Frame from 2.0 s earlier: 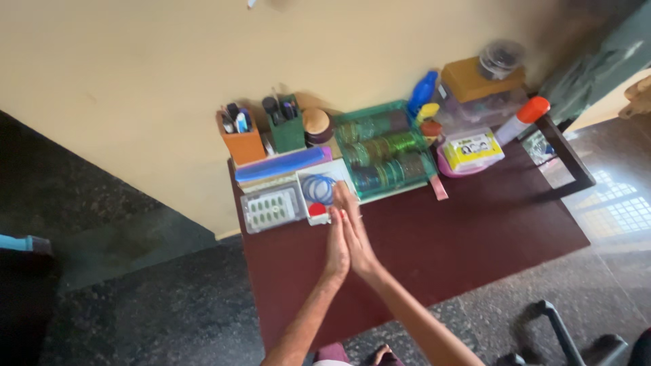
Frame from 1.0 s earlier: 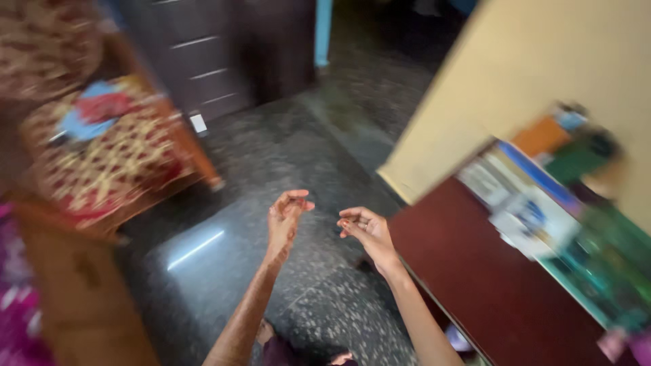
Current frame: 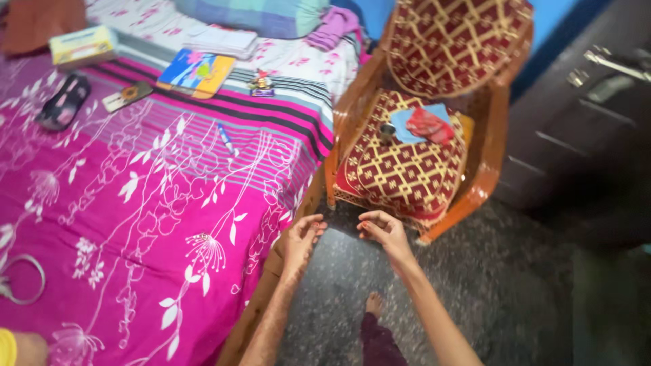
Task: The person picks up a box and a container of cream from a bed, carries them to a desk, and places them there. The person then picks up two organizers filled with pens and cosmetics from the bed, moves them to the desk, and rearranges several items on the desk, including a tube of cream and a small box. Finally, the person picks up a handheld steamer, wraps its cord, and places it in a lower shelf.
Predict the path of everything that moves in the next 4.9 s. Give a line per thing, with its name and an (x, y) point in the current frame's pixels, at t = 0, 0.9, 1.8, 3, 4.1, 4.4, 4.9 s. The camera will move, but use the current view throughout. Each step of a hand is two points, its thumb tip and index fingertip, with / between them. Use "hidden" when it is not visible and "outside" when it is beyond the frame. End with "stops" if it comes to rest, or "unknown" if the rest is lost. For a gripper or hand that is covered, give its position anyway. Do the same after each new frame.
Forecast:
bunch of wrapped candies: (261, 83) (261, 83) (261, 83) (253, 87) (128, 176) outside outside
left hand: (316, 223)/(320, 218) (273, 181)/(271, 174) (263, 129)/(266, 133) (248, 97)/(249, 98) (130, 175)/(97, 182) outside outside
right hand: (366, 223)/(361, 219) (323, 148)/(319, 143) (279, 60)/(276, 63) (257, 80)/(250, 83) (146, 174)/(121, 173) outside outside

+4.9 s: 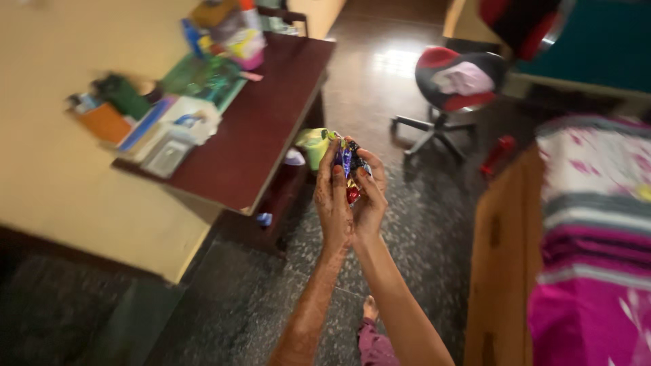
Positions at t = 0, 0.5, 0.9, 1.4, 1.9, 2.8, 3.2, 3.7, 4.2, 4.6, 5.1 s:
bunch of wrapped candies: (349, 168) (261, 101) (222, 109) (198, 119) (208, 128) (203, 117) (203, 117) hidden hidden hidden hidden
left hand: (339, 165)/(339, 141) (252, 99)/(245, 88) (209, 110)/(207, 102) (187, 125)/(197, 116) (182, 120)/(196, 114) (259, 89)/(275, 93) (376, 134)/(382, 132) (520, 234)/(530, 238) (599, 293)/(609, 303) (642, 279)/(650, 284) outside
right hand: (363, 171)/(361, 151) (272, 101)/(266, 91) (225, 102)/(220, 97) (195, 101)/(190, 98) (193, 94)/(191, 105) (293, 95)/(284, 105) (400, 130)/(391, 131) (540, 255)/(539, 250) outside/(615, 362) (647, 328)/(639, 322) (615, 306)/(593, 302)

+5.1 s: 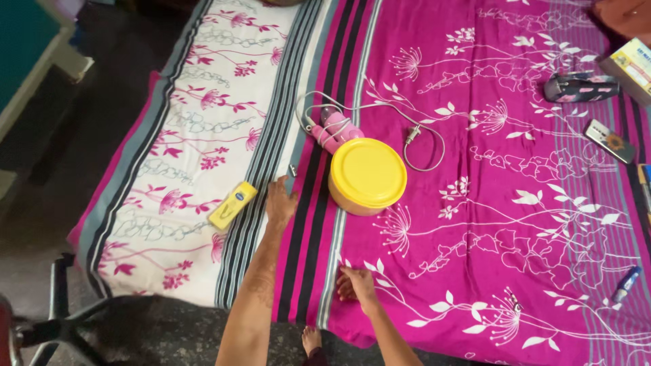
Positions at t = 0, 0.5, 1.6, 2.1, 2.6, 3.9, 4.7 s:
small metal clip: (293, 171) (302, 177) (289, 45) outside hidden hidden hidden
pink hair dryer with cord: (337, 131) (337, 131) (337, 131) (337, 131) (337, 131) (337, 131) (336, 114)
left hand: (295, 191)/(285, 175) (303, 179)/(296, 180) (287, 54)/(288, 53) outside outside (313, 161)/(302, 152) (332, 119)/(317, 113)
right hand: (342, 268)/(339, 281) (345, 265)/(340, 276) (301, 206)/(301, 215) unknown

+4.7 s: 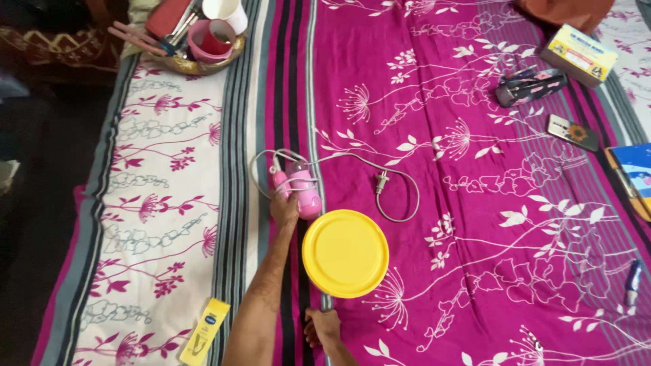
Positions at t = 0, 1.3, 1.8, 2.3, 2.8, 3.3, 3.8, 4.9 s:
pink hair dryer with cord: (297, 190) outside outside outside outside outside outside outside
left hand: (294, 188)/(276, 186) outside/(29, 324) outside/(151, 359) outside/(154, 276) outside outside/(213, 334) outside outside
right hand: (309, 313)/(308, 324) outside (278, 328)/(259, 306) (217, 341)/(265, 312) (307, 324)/(322, 322) (327, 359)/(323, 347) outside (327, 319)/(331, 306)

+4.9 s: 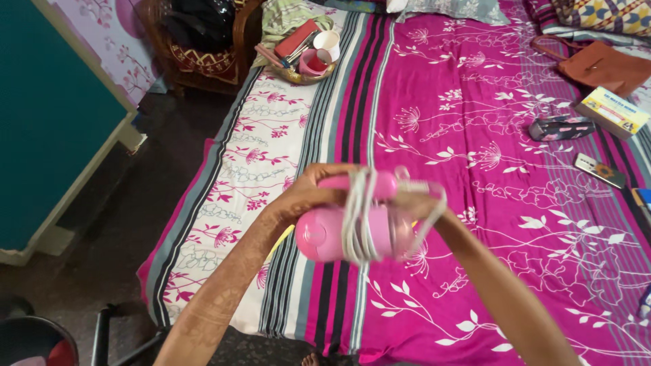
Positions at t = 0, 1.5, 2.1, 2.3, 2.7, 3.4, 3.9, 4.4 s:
pink hair dryer with cord: (353, 219) outside outside outside outside outside outside outside
left hand: (341, 196)/(361, 161) outside outside outside outside outside outside outside
right hand: (374, 207)/(376, 206) outside outside outside outside outside outside outside

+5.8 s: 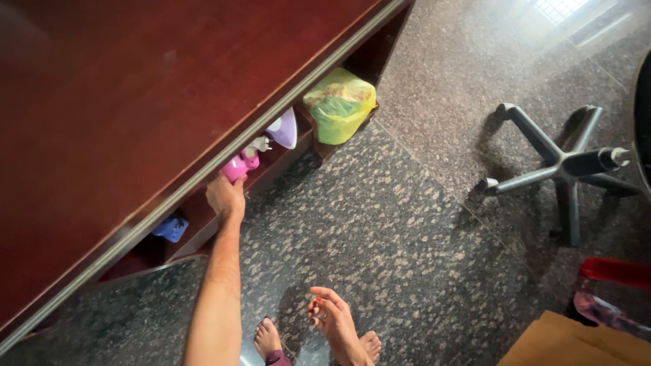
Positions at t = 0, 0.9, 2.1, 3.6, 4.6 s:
left hand: (247, 175)/(228, 177) (399, 279)/(386, 260) outside outside outside
right hand: (319, 300)/(313, 291) (449, 322)/(434, 298) unknown

